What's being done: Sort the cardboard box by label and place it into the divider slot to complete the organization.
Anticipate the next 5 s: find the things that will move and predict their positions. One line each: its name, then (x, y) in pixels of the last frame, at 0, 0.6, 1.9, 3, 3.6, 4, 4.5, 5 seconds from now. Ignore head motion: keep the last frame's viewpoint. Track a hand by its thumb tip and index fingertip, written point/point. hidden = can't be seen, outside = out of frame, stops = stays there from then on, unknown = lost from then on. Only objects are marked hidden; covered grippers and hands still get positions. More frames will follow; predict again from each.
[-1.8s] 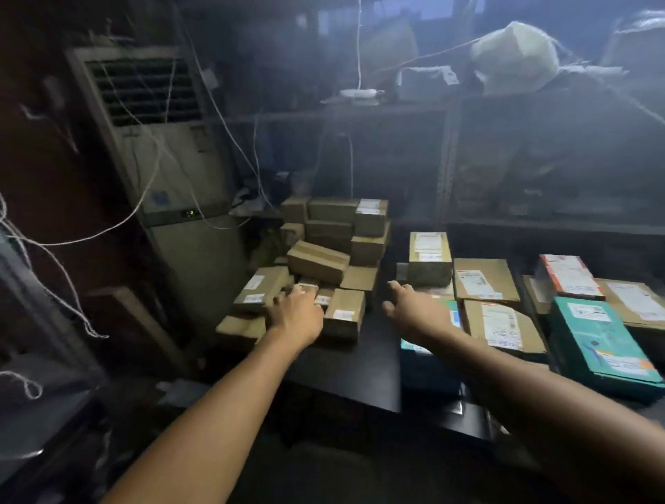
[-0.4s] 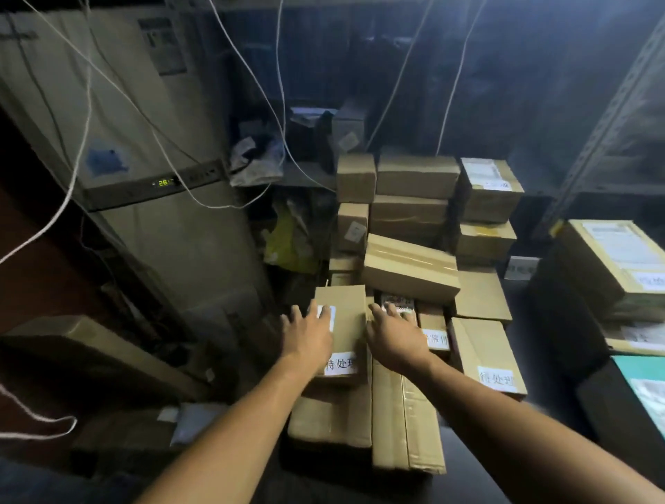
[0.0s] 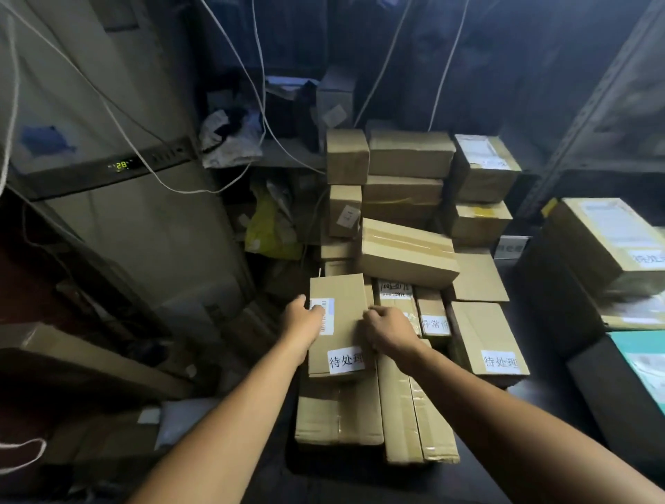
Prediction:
flat cardboard box with 待处理 label and small barcode sticker: (338, 324) (349, 283) (649, 365) (658, 346) outside stops
wide taped cardboard box with 异常件 label: (338, 408) (338, 408) (338, 408) (338, 408) (338, 408) (338, 408) (343, 381) (329, 433)
left hand: (317, 313)/(319, 305) (320, 262)/(327, 250) (656, 347)/(659, 345) outside/(658, 329) (490, 357)/(471, 342) (393, 396)/(379, 379) (329, 408)/(306, 379) (294, 425)/(291, 434)
right hand: (371, 316)/(362, 329) (382, 266)/(374, 288) outside outside (601, 331)/(573, 323) (470, 387)/(461, 385) (374, 432)/(383, 403) (352, 503)/(369, 463)

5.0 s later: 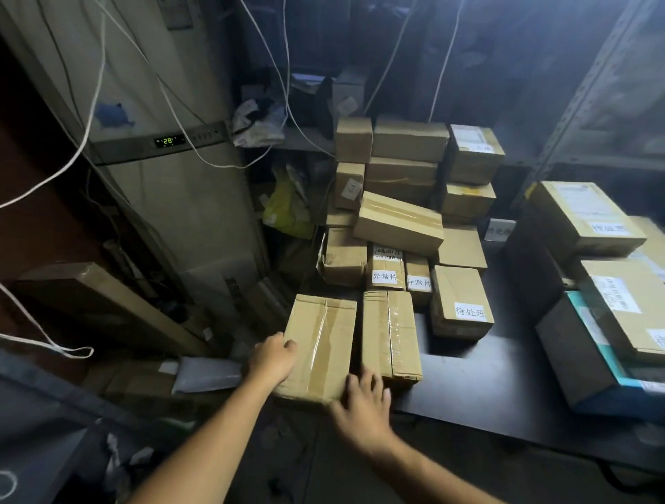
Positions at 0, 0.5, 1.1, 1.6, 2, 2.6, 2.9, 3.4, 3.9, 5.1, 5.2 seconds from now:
wide taped cardboard box with 异常件 label: (317, 348) (303, 300) (321, 214) (368, 214) (374, 219) (392, 232) (427, 230) outside outside outside outside
left hand: (289, 340)/(286, 350) (276, 287)/(270, 294) (293, 241)/(288, 216) (357, 256)/(357, 230) (298, 189)/(356, 219) (341, 179)/(331, 202) (359, 165)/(381, 207) (658, 208)/outside outside outside outside
right hand: (328, 396)/(347, 377) (319, 339)/(325, 328) (361, 240)/(382, 204) (409, 212)/(386, 204) (398, 252)/(390, 237) (451, 210)/(426, 228) (508, 199)/(466, 215) outside outside outside outside

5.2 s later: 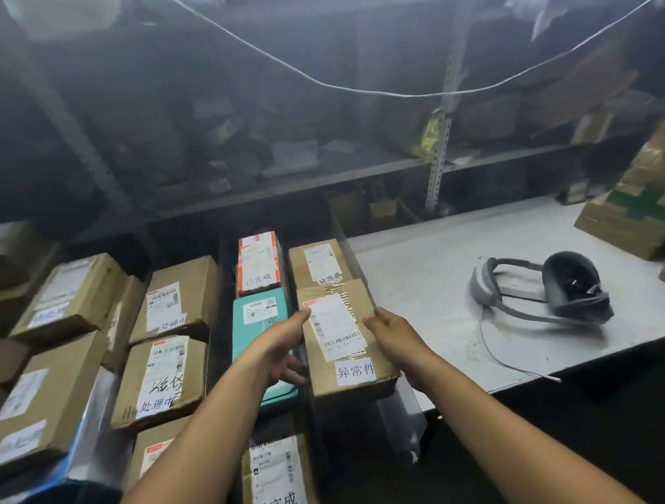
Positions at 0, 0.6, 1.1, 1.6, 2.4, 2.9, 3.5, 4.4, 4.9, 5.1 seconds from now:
left hand: (310, 309)/(314, 326) (324, 326)/(321, 337) (345, 337)/(330, 342) (280, 288)/(271, 271) outside outside outside outside outside outside
right hand: (368, 317)/(357, 319) (364, 318)/(361, 311) (395, 315)/(391, 307) (342, 268)/(341, 256) outside outside outside outside outside outside

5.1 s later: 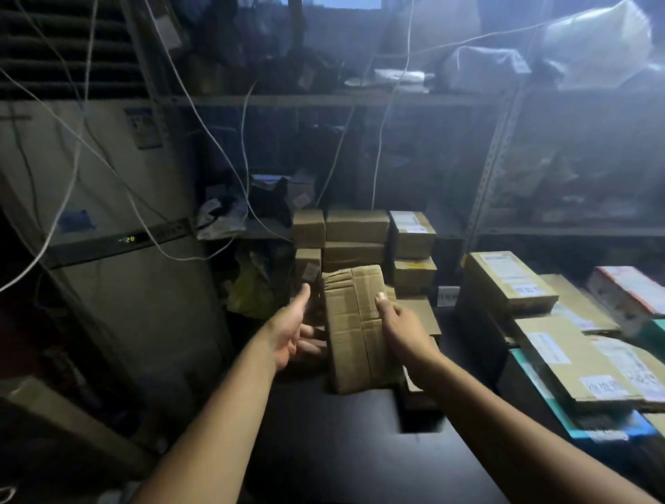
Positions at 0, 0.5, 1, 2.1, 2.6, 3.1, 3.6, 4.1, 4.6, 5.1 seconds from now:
long taped cardboard box with 待处理 label and large waybill: (359, 328) (372, 288) (383, 287) (359, 317) (380, 255) (426, 279) (545, 317) (571, 336) (558, 341) (562, 341)
left hand: (310, 280)/(321, 303) (339, 282)/(345, 277) (348, 299)/(345, 268) (331, 273)/(326, 222) (324, 227)/(350, 249) (377, 242)/(404, 262) (502, 276)/(535, 297) (559, 313)/(568, 326) (556, 320)/(573, 318) (571, 319)/(585, 328)
right hand: (377, 290)/(366, 315) (408, 264)/(384, 264) (403, 292)/(404, 264) (370, 312)/(362, 266) (406, 246)/(401, 238) (472, 256)/(457, 279) (620, 285)/(583, 292) (639, 314)/(609, 315) (628, 335)/(604, 318) (624, 328)/(602, 316)

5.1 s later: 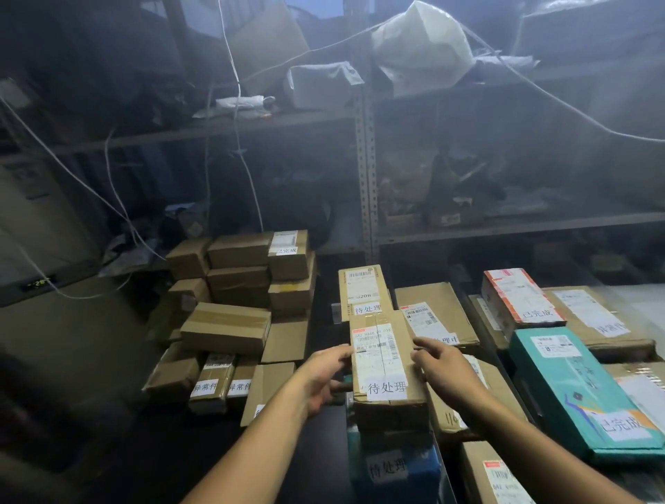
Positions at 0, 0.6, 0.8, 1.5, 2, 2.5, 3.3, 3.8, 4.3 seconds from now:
long taped cardboard box with 待处理 label and large waybill: (386, 366) (390, 351) stops
taped cardboard box with 处理中 label: (226, 327) (226, 327) (226, 327) (224, 324) (216, 303) (183, 261) (176, 254) (195, 247) (308, 224)
left hand: (358, 348)/(369, 358) (239, 323)/(238, 312) (210, 316)/(209, 308) (191, 321)/(196, 324) (171, 295)/(177, 294) (111, 250)/(134, 271) (120, 246)/(150, 248) (150, 237)/(175, 241) (265, 213)/(285, 220)
right hand: (415, 354)/(407, 340) (305, 300)/(312, 305) (260, 305)/(270, 302) (233, 326)/(250, 320) (238, 302)/(248, 297) (210, 280)/(215, 239) (186, 258)/(196, 255) (212, 243)/(208, 259) (333, 212)/(334, 240)

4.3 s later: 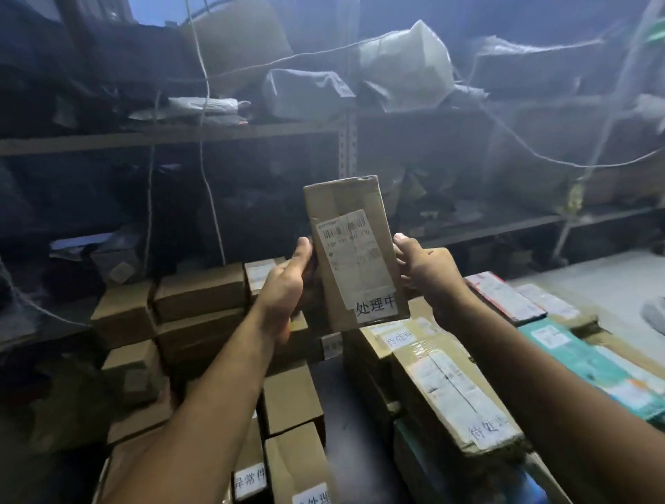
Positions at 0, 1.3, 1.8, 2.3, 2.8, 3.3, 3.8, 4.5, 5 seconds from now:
taped cardboard box with 处理中 label: (355, 253) (481, 288) (454, 313) stops
small plain cardboard box with 待处理 label: (299, 468) (299, 468) (299, 468) (299, 468) (299, 468) (299, 468) (299, 468) (305, 480) (310, 438)
left hand: (307, 244)/(334, 250) (466, 271)/(466, 281) (451, 310)/(446, 315) (442, 275)/(431, 277) (350, 288)/(333, 281) (219, 340)/(208, 333) (272, 426)/(265, 462) (278, 430)/(277, 490) (277, 389)/(277, 435)
right hand: (397, 237)/(386, 268) (514, 274)/(504, 286) (483, 310)/(468, 306) (483, 281)/(467, 271) (410, 275)/(396, 260) (290, 323)/(287, 311) (309, 385)/(317, 393) (316, 422)/(331, 446) (326, 387)/(331, 413)

